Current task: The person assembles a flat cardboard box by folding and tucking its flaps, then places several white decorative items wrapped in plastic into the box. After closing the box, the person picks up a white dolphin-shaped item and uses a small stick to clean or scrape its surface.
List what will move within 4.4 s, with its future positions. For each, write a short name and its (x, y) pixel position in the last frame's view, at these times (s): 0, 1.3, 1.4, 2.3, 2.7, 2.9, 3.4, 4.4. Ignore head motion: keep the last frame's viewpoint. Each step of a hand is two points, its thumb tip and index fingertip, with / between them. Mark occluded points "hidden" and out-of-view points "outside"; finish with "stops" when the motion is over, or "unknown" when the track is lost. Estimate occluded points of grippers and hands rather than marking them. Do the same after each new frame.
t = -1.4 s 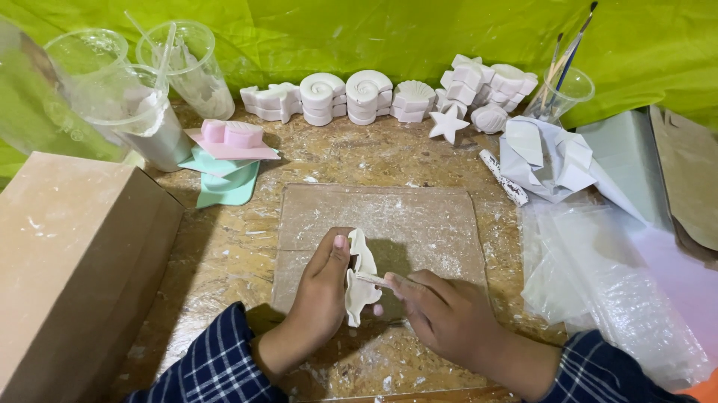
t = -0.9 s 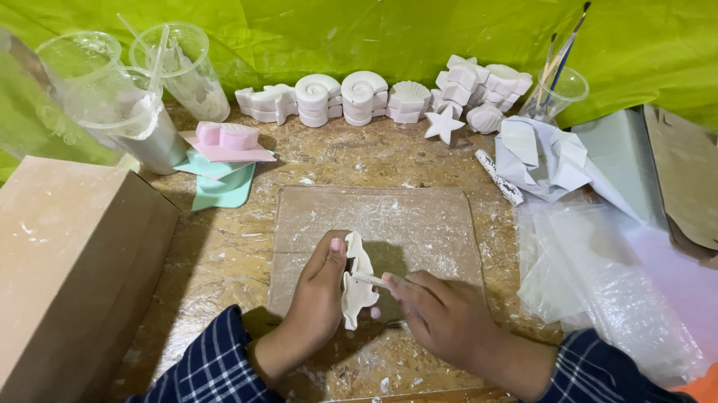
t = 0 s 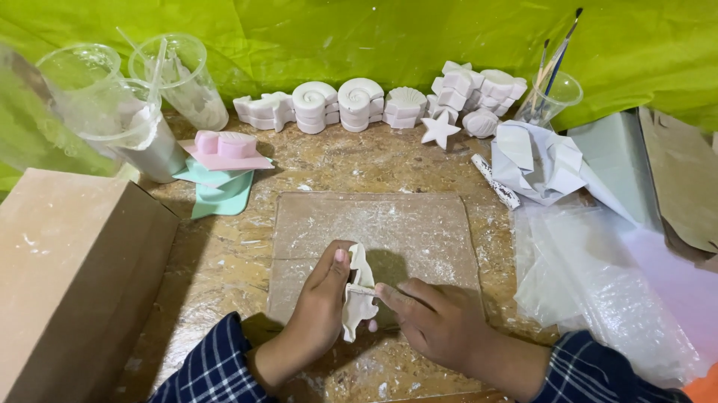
small pale scraping stick: (366, 291) (362, 290) (356, 312) (373, 282) (368, 300) (375, 290) (377, 290) (381, 279)
left hand: (346, 252)/(368, 268) (343, 253)/(367, 263) (344, 249)/(365, 268) (332, 246)/(362, 255) (339, 245)/(366, 254) (340, 248)/(367, 255) (340, 246)/(368, 255) (349, 255)/(381, 257)
right hand: (409, 307)/(383, 294) (400, 310)/(381, 288) (390, 319)/(374, 305) (400, 300)/(387, 276) (396, 312)/(383, 294) (404, 309)/(388, 285) (406, 308)/(392, 283) (418, 299)/(402, 275)

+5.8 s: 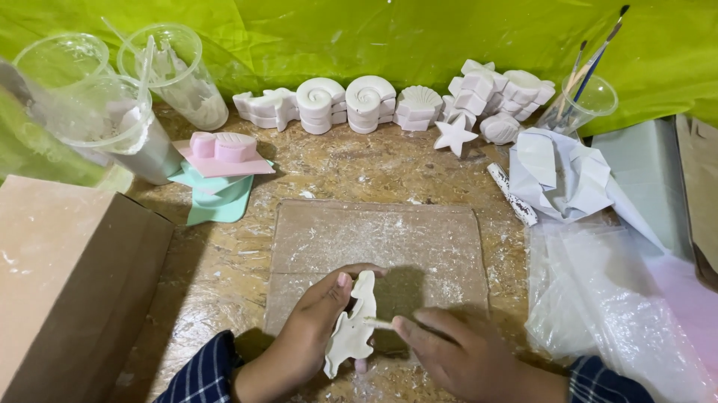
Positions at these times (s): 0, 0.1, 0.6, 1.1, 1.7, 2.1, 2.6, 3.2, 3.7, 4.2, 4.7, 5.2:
white plaster dolphin: (355, 325) (356, 330) (351, 325) (348, 322) (350, 321) (350, 318) (354, 322) (353, 325) (359, 334) (365, 336) (369, 339) (369, 340)
small pale scraping stick: (383, 324) (385, 317) (380, 325) (372, 332) (376, 329) (376, 324) (379, 319) (375, 330) (386, 306) (391, 304) (391, 308) (387, 309)
left hand: (350, 276)/(386, 279) (352, 280)/(386, 283) (342, 277)/(380, 275) (333, 274)/(371, 272) (338, 276)/(373, 272) (338, 273)/(371, 270) (344, 277)/(378, 274) (347, 279)/(382, 280) (352, 288)/(387, 287) (357, 291)/(391, 290) (362, 292)/(396, 293) (362, 294)/(395, 293)
right hand: (409, 340)/(399, 318) (419, 339)/(407, 311) (408, 338)/(401, 321) (401, 342)/(390, 332) (398, 335)/(393, 321) (400, 333)/(393, 321) (407, 332)/(396, 315) (411, 345)/(397, 330) (421, 329)/(409, 307) (425, 325)/(414, 304) (429, 326)/(413, 310) (421, 329)/(407, 309)

